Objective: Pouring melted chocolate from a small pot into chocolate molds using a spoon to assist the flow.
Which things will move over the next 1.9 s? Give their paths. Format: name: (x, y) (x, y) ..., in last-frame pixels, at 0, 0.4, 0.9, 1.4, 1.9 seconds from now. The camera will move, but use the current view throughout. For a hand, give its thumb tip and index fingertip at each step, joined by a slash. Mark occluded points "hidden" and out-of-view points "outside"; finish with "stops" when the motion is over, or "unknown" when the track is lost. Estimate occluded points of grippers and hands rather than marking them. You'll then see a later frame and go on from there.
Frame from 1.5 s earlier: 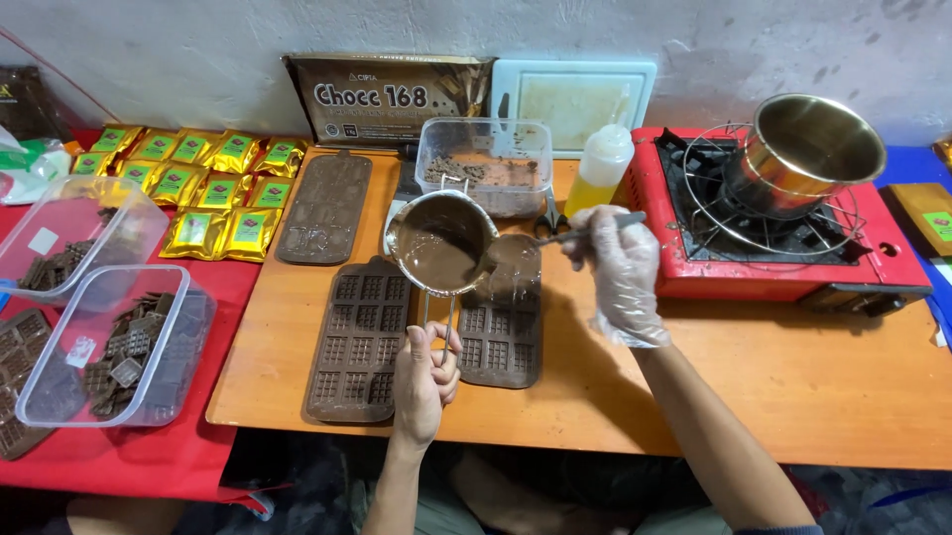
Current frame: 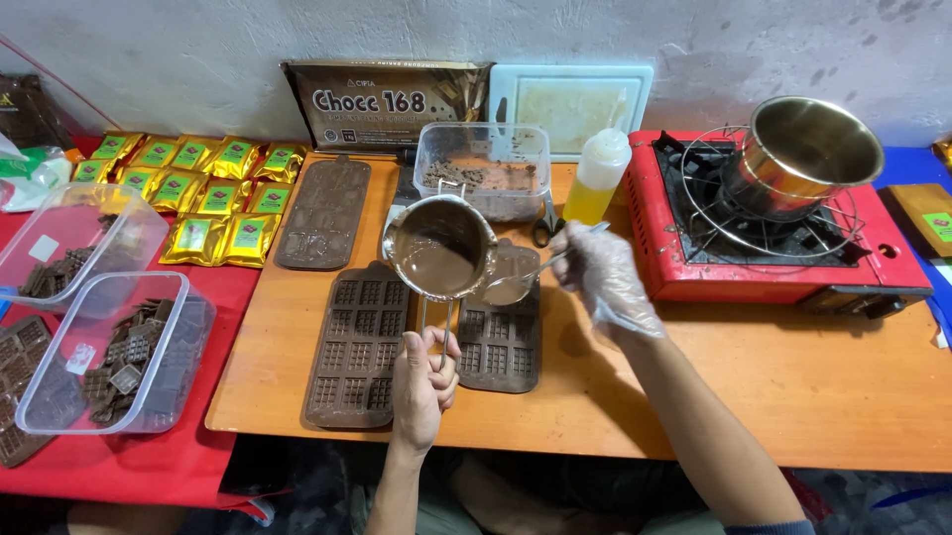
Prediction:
metal spoon: (547, 263) (575, 254) stops
right hand: (570, 224)/(563, 243) (604, 209)/(590, 236) (599, 213)/(585, 235) (596, 215)/(581, 236) (595, 214)/(578, 239)

